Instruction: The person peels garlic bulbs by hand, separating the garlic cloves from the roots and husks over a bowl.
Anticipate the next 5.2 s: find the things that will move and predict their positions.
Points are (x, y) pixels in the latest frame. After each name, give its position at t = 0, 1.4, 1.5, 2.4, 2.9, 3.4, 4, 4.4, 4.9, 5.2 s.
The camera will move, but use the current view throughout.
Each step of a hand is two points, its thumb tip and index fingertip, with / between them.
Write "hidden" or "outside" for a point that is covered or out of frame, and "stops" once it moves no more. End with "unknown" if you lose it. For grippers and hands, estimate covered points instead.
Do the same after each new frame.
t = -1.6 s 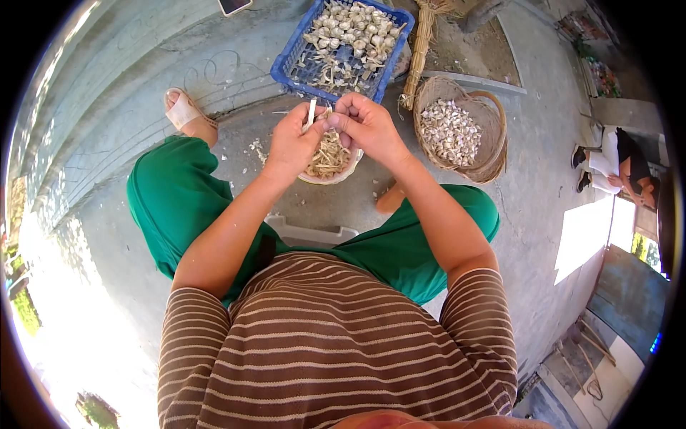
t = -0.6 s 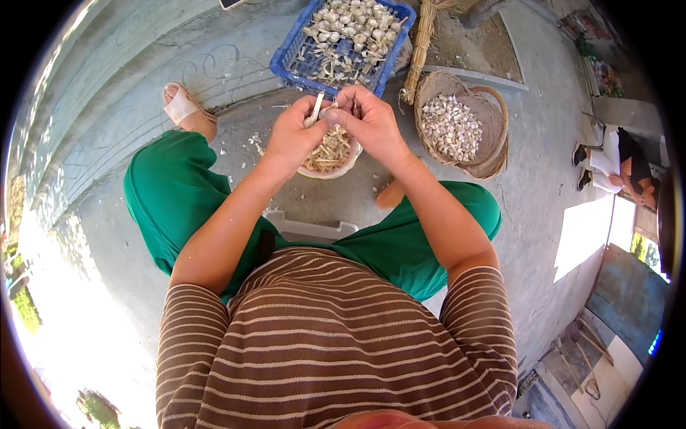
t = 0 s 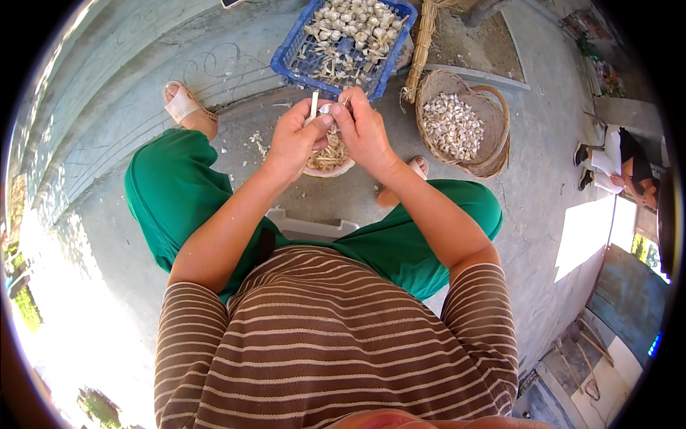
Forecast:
garlic bulb with long stem: (319, 114) (319, 117) (321, 117) (324, 116) (311, 116) (308, 114) (303, 113) (312, 118) (315, 134) (321, 132)
left hand: (331, 117)/(336, 110) (334, 115)/(324, 101) (334, 117)/(325, 102) (326, 122)/(331, 110) (329, 112)/(329, 110) (322, 111)/(326, 110) (313, 104)/(327, 104) (319, 106)/(330, 112) (314, 106)/(331, 120) (300, 98)/(338, 108)
right hand: (334, 109)/(343, 107) (333, 107)/(329, 107) (334, 107)/(329, 108) (342, 103)/(330, 112) (337, 108)/(335, 103) (337, 119)/(337, 114) (340, 117)/(339, 113) (337, 108)/(332, 100) (399, 92)/(405, 92) (436, 91)/(434, 85)

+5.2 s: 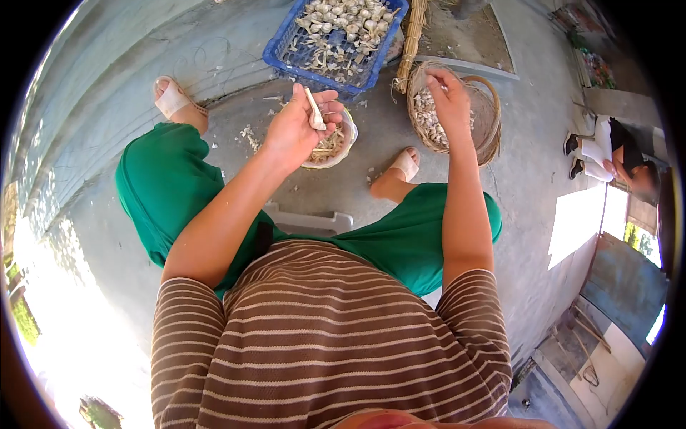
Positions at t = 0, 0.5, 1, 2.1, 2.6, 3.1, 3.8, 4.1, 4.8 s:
garlic bulb with long stem: (317, 119) (325, 115) (328, 113) (316, 109) (302, 91) (322, 102) (324, 107) (327, 108) (320, 111)
left hand: (296, 85)/(334, 96) (311, 94)/(332, 103) (321, 108)/(328, 111) (307, 97)/(315, 109) (289, 80)/(304, 88) (315, 93)/(320, 102) (317, 103)/(317, 108) (319, 104)/(323, 108) (318, 105)/(316, 109)
right hand: (430, 79)/(428, 74) (328, 105)/(332, 106) (337, 101)/(338, 104) (317, 109)/(321, 109) (328, 109)/(335, 107) (322, 106)/(324, 95) (325, 109)/(330, 104) (331, 108)/(331, 111) (321, 112)/(321, 108)

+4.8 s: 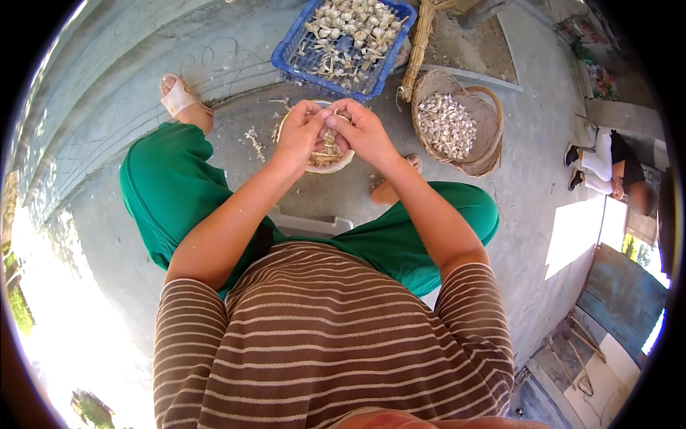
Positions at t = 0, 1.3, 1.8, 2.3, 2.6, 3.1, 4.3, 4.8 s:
white garlic bulb: hidden hidden (341, 50) (325, 99) (330, 108) (333, 105) (331, 110) (321, 98)
left hand: (326, 112)/(324, 116) (312, 102)/(316, 101) (312, 102)/(317, 102) (324, 101)/(322, 96) (320, 101)/(322, 99) (338, 112)/(333, 98) (332, 113)/(337, 104) (311, 94)/(317, 89)
right hand: (329, 119)/(328, 115) (350, 35)/(350, 23) (340, 53)/(340, 47) (334, 87)/(323, 92) (338, 98)/(328, 97) (347, 103)/(346, 106) (343, 106)/(346, 106) (338, 112)/(337, 107)

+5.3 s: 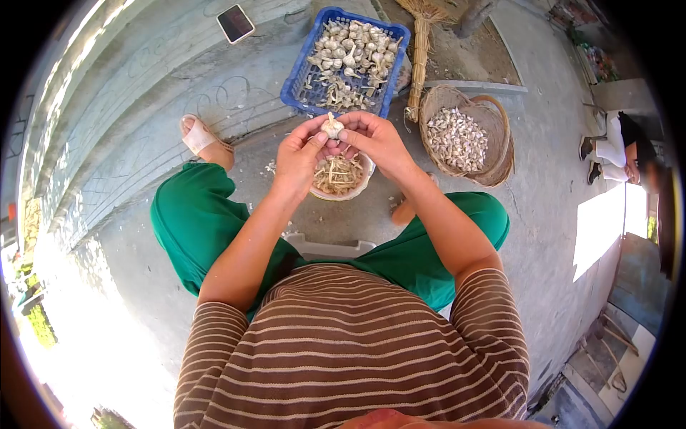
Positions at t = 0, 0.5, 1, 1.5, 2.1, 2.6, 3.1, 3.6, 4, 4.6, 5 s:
left hand: (325, 133)/(328, 118) (335, 143)/(334, 129) (326, 145)/(329, 129) (331, 140)/(330, 124) (337, 149)/(334, 123) (338, 148)/(335, 130) (334, 145)/(336, 125) (335, 132)/(334, 111) (333, 126)/(336, 113) (326, 126)/(330, 115) (324, 126)/(327, 115)
right hand: (342, 132)/(336, 125) (345, 143)/(339, 135) (343, 149)/(338, 139) (343, 140)/(339, 135) (341, 142)/(342, 146) (344, 138)/(345, 145) (347, 135)/(348, 143) (347, 126)/(347, 129) (345, 132)/(347, 122) (333, 137)/(341, 118) (330, 136)/(344, 120)

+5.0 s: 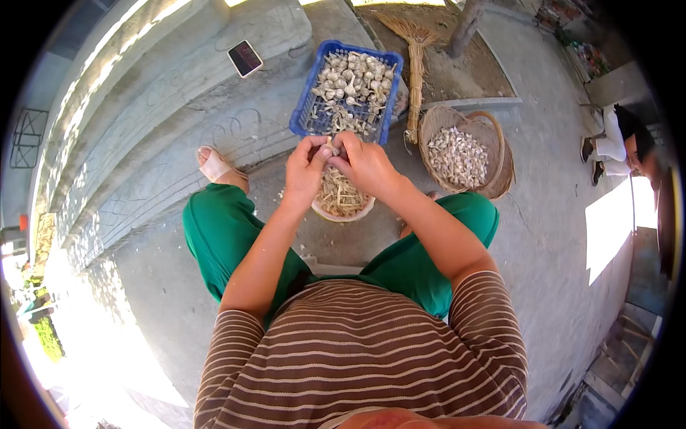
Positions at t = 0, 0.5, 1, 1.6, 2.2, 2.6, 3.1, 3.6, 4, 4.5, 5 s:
white garlic bulb: (330, 149) (323, 147) (322, 161) (323, 165) (320, 165) (314, 162) (327, 166) (330, 159) (331, 154) (344, 157) (347, 158)
left hand: (327, 149)/(329, 140) (316, 143)/(324, 137) (342, 156)/(340, 153) (337, 157)/(338, 163) (333, 155)/(335, 158) (327, 153)/(330, 155) (347, 163)/(345, 158) (335, 161)/(335, 151) (333, 150)/(336, 139) (344, 151)/(351, 143) (339, 151)/(350, 146)
right hand: (332, 157)/(343, 143) (340, 155)/(341, 145) (345, 156)/(342, 154) (349, 160)/(346, 158) (354, 152)/(350, 152) (353, 162)/(352, 157) (355, 148)/(350, 152) (367, 140)/(358, 148) (354, 155)/(354, 151) (345, 162)/(350, 158) (352, 174)/(354, 160)

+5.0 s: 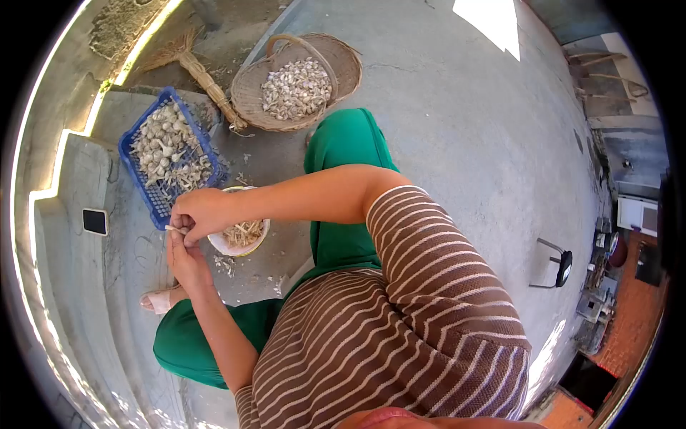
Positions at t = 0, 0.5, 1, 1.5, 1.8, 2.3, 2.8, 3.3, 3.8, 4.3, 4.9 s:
white garlic bulb: (180, 231) (172, 234) (168, 240) (171, 236) (173, 237) (180, 238) (175, 243) (177, 239) (191, 210) (192, 223) (179, 231)
left hand: (172, 232)/(177, 216) (172, 236)/(174, 228) (160, 243)/(171, 231) (168, 240)/(168, 231) (164, 243)/(178, 241) (170, 239)/(186, 235) (164, 244)/(179, 241) (166, 242)/(176, 241) (180, 238)/(177, 234) (199, 229)/(187, 223) (176, 235)/(173, 230)
right hand: (191, 239)/(183, 228) (175, 233)/(173, 225) (173, 238)/(172, 232) (176, 240)/(170, 234) (176, 240)/(167, 229) (180, 243)/(176, 234) (176, 229)/(176, 235) (179, 241)/(181, 238) (180, 201)/(176, 206) (181, 188)/(173, 218) (181, 210)/(177, 214)

